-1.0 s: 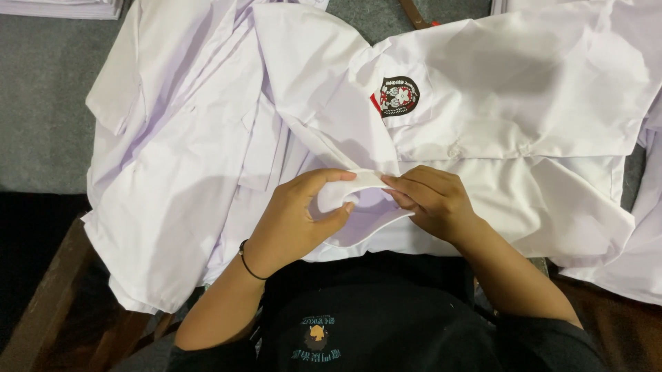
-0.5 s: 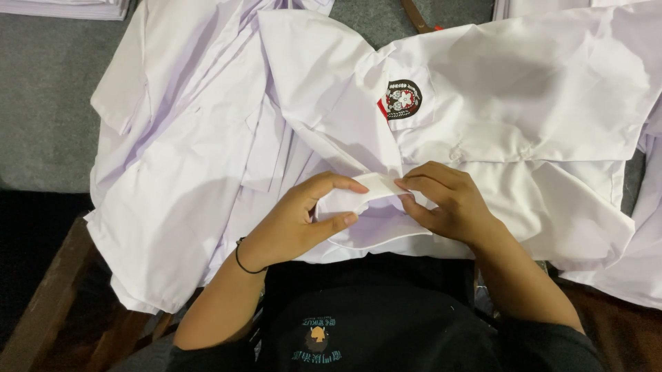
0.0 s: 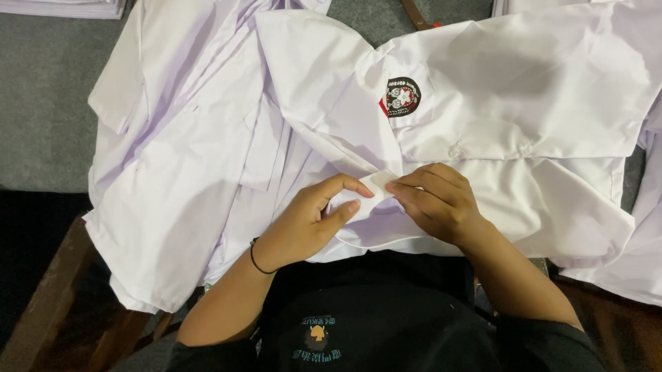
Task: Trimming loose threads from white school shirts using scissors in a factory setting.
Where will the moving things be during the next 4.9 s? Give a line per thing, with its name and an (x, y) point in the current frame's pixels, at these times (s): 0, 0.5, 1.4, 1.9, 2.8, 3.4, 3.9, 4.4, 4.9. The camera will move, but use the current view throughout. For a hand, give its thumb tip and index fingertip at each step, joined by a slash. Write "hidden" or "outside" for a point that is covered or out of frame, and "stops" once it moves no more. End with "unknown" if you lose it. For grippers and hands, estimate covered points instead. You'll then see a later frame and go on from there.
white school shirt with black badge: (451, 141) (450, 140) (448, 143) (461, 142) (465, 141) (461, 139) (463, 139) (460, 140) (456, 143)
left hand: (355, 205)/(367, 193) (345, 206)/(359, 200) (337, 226)/(359, 180) (340, 197)/(354, 196) (357, 213)/(383, 184) (382, 231)/(363, 222) (352, 194)/(352, 175) (363, 198)/(359, 180) (364, 217)/(362, 216)
right hand: (394, 185)/(391, 188) (388, 181)/(381, 187) (401, 169)/(397, 178) (467, 164)/(456, 175) (403, 201)/(395, 208) (412, 190)/(406, 198) (415, 203)/(417, 215) (426, 170)/(428, 186) (435, 166)/(437, 176)

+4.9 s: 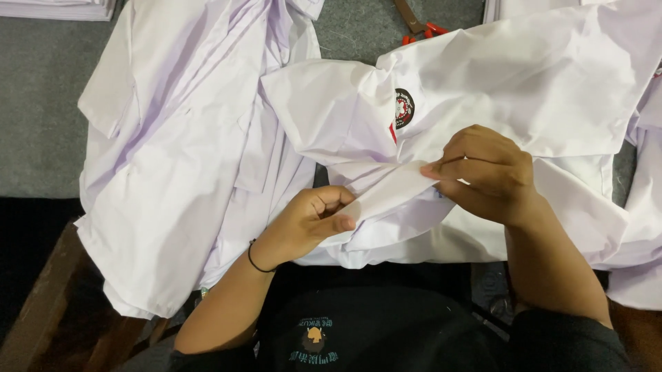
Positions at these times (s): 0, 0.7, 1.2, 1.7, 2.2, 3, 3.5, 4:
left hand: (361, 218)/(358, 216) (339, 204)/(353, 213) (355, 192)/(355, 199) (355, 192)/(350, 177) (340, 201)/(351, 191) (347, 170)/(353, 149) (315, 158)/(349, 147) (305, 171)/(343, 147)
right hand: (431, 165)/(433, 175) (427, 147)/(425, 160) (380, 172)/(378, 179) (380, 172)/(384, 173) (380, 164)/(382, 166) (371, 167)/(373, 131) (392, 159)/(388, 143) (443, 162)/(444, 159)

